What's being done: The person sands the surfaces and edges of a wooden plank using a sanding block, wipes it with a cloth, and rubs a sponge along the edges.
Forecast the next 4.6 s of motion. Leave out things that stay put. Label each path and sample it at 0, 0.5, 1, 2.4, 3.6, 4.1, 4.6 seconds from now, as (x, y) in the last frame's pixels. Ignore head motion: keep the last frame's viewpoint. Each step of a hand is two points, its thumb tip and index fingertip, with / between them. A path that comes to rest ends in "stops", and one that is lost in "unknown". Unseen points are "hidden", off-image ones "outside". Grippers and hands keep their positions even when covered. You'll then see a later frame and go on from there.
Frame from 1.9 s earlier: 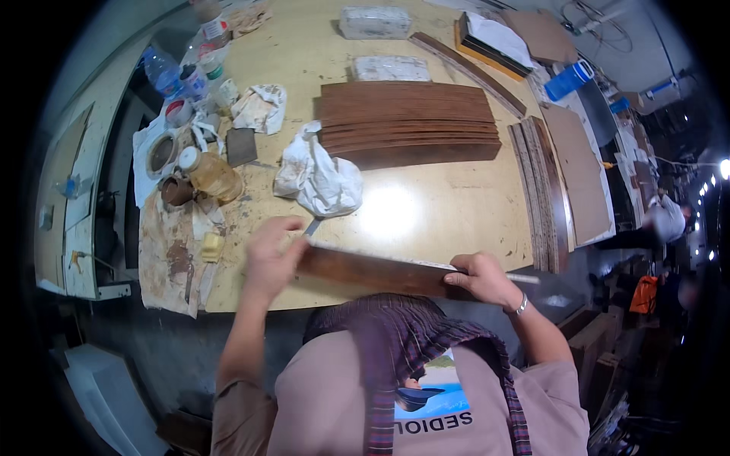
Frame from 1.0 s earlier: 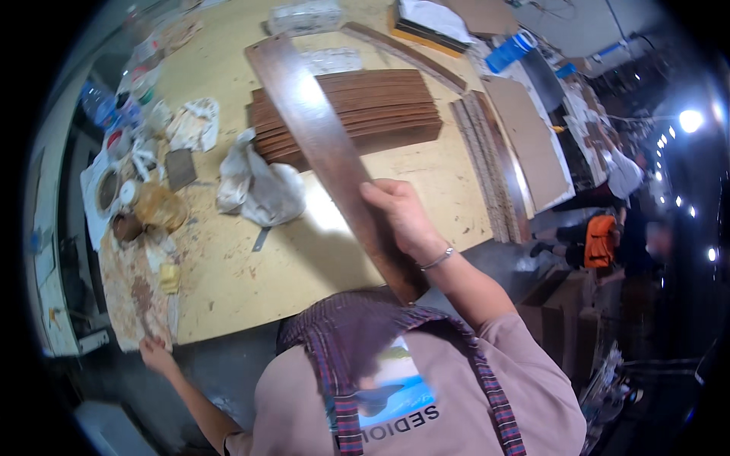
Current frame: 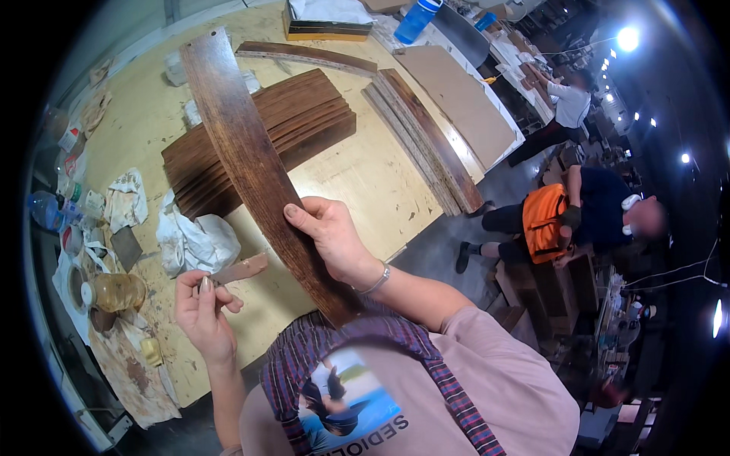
dark varnished wooden plank: (260, 182) (257, 183) (257, 185) (285, 173) (280, 183) (332, 159) (318, 161)
putty-stained metal scraper: (236, 270) (238, 265) (240, 265) (252, 271) (254, 273) (118, 360) (98, 320)
left hand: (204, 281)/(206, 274) (204, 276)/(206, 267) (206, 274)/(209, 268) (219, 277)/(221, 271) (222, 278)/(224, 271) (119, 374)/(116, 369) (97, 334)/(95, 333)
right hand: (286, 205)/(288, 226) (285, 210)/(279, 223) (286, 208)/(284, 228) (303, 183)/(292, 198) (298, 191)/(290, 204) (346, 171)/(336, 181) (336, 174)/(328, 185)

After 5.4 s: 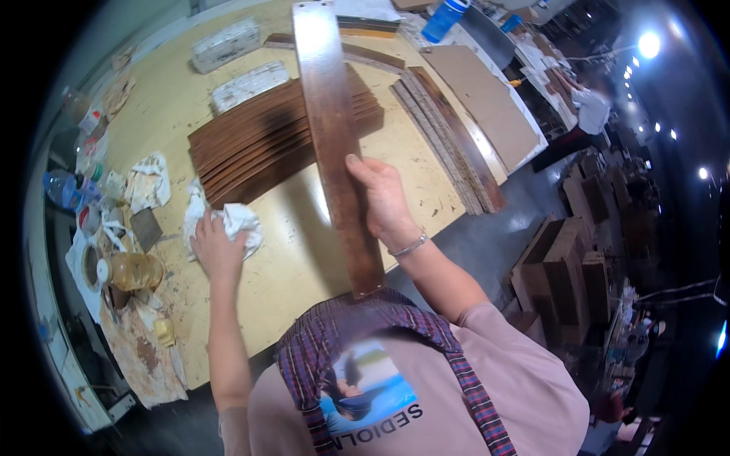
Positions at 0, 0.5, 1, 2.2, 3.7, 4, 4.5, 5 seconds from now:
dark varnished wooden plank: (336, 154) (331, 160) (323, 171) (350, 238) (394, 107) (309, 172) (349, 157) (408, 120)
large white wiping cloth: (226, 226) (311, 185) (292, 160) (278, 156) (287, 257) (329, 201) (350, 213) (344, 225)
left hand: (237, 232)/(218, 219) (317, 233)/(337, 210) (274, 207)/(280, 189) (264, 190)/(264, 158) (284, 250)/(287, 238) (326, 213)/(339, 191) (346, 243)/(369, 235) (329, 257)/(354, 247)
right hand: (351, 157)/(340, 167) (340, 162)/(330, 174) (329, 172)/(327, 186) (355, 232)/(367, 243) (398, 116)/(387, 129) (350, 202)/(352, 213) (367, 176)/(366, 192) (407, 133)/(397, 150)

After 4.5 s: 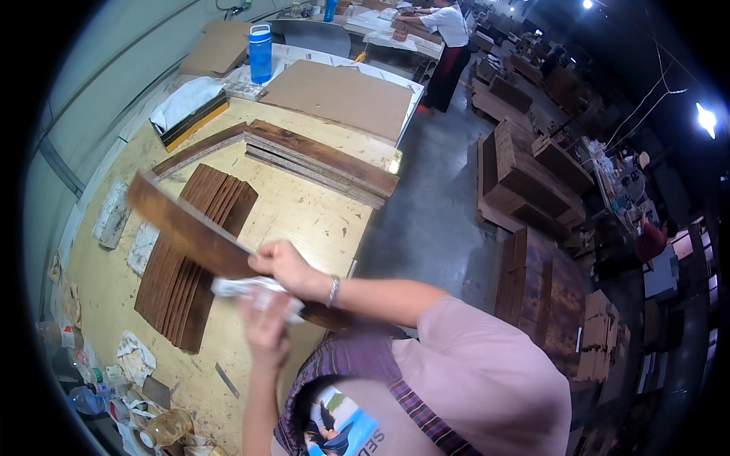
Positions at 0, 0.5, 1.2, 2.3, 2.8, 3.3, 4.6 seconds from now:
dark varnished wooden plank: (228, 256) (245, 195) (223, 240) (258, 277) (260, 272) (270, 296) (346, 322)
large white wiping cloth: (260, 295) (269, 303) (217, 315) (244, 310) stops
left hand: (274, 320)/(283, 304) (275, 335)/(283, 317) (255, 313)/(235, 300) (264, 362)/(250, 353) (247, 365)/(232, 358) (242, 370)/(225, 360) (261, 352)/(249, 339)
right hand: (251, 260)/(261, 271) (252, 204)/(254, 225) (222, 278)/(230, 264) (253, 214)/(289, 148) (268, 221)/(281, 171) (296, 242)/(305, 224) (371, 303)/(366, 294)

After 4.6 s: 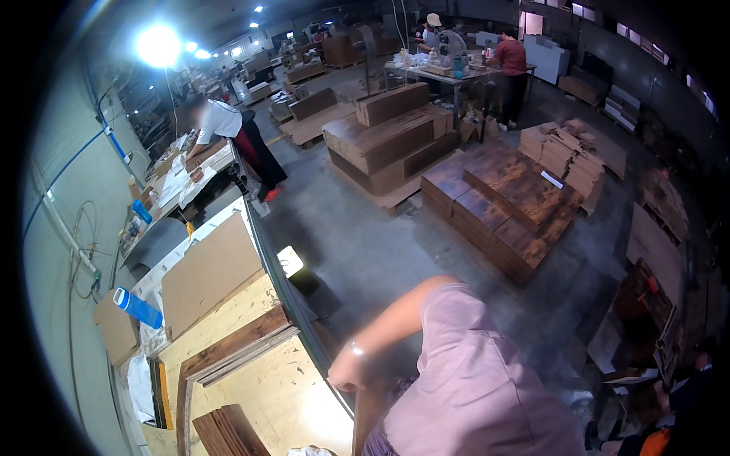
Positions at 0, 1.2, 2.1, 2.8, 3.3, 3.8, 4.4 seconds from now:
dark varnished wooden plank: (368, 416) (363, 413) (229, 407) outside (321, 454) outside (346, 446)
right hand: (366, 389)/(358, 387) (350, 386)/(350, 387) (254, 416)/(250, 413) (333, 443)/(340, 433) (326, 436)/(336, 431) (328, 438)/(336, 432) (354, 429)/(365, 416)

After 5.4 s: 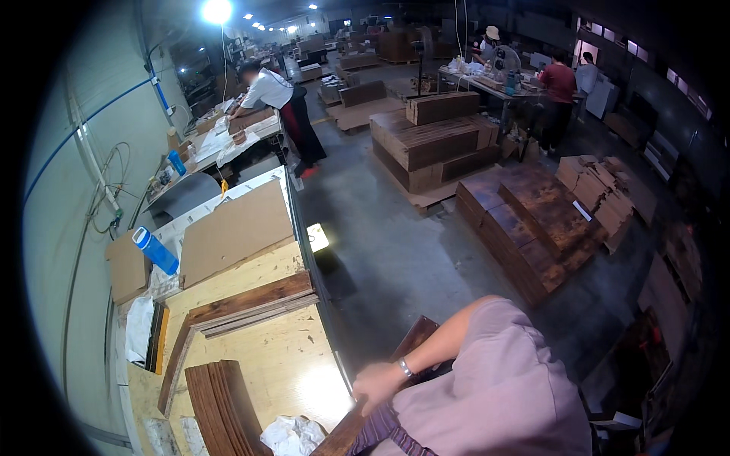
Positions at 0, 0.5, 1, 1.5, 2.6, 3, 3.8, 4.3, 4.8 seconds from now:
dark varnished wooden plank: (371, 401) (373, 380) (362, 352) (284, 341) (211, 386) (234, 441) (210, 443) outside outside
large white wiping cloth: (294, 437) (294, 437) (294, 437) hidden (234, 401) outside outside stops
left hand: outside outside outside (304, 433)/(292, 433) (268, 414)/(256, 399) outside (264, 443)/(280, 443) (257, 441)/(261, 442) outside/(227, 455)
right hand: (367, 413)/(368, 399) (369, 407)/(371, 391) (360, 393)/(362, 377) (304, 368)/(317, 360) (232, 379)/(247, 396) (271, 411)/(300, 417) (254, 420)/(263, 420) (308, 422)/(272, 421) (328, 393)/(295, 385)

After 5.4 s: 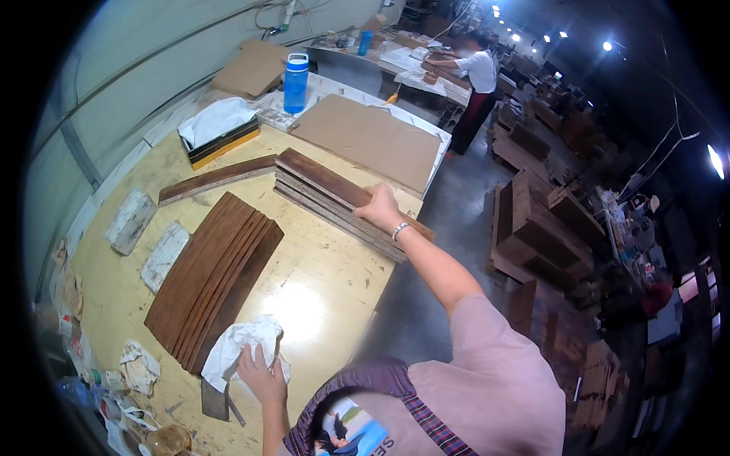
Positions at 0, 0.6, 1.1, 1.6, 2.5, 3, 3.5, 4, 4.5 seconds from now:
large white wiping cloth: (248, 350) (230, 367) (234, 376) (225, 346) hidden hidden (274, 287) (264, 292) (209, 280)
dark varnished wooden plank: (245, 291) (245, 291) (234, 277) (242, 277) (254, 259) (262, 289) (279, 331) (246, 329) (251, 313)
left hand: (276, 364)/(259, 348) (281, 358)/(264, 345) (276, 348)/(259, 334) (274, 346)/(261, 328) (279, 323)/(269, 298) (276, 323)/(265, 298) (264, 326)/(249, 301) (248, 324)/(243, 302) (204, 324)/(194, 298)
right hand: (357, 212)/(366, 196) (288, 251)/(268, 233) (268, 253)/(246, 240) (285, 254)/(267, 240) (243, 280)/(240, 272) (246, 312)/(249, 303) (269, 314)/(271, 317) (296, 317)/(299, 315) (300, 300)/(304, 303)

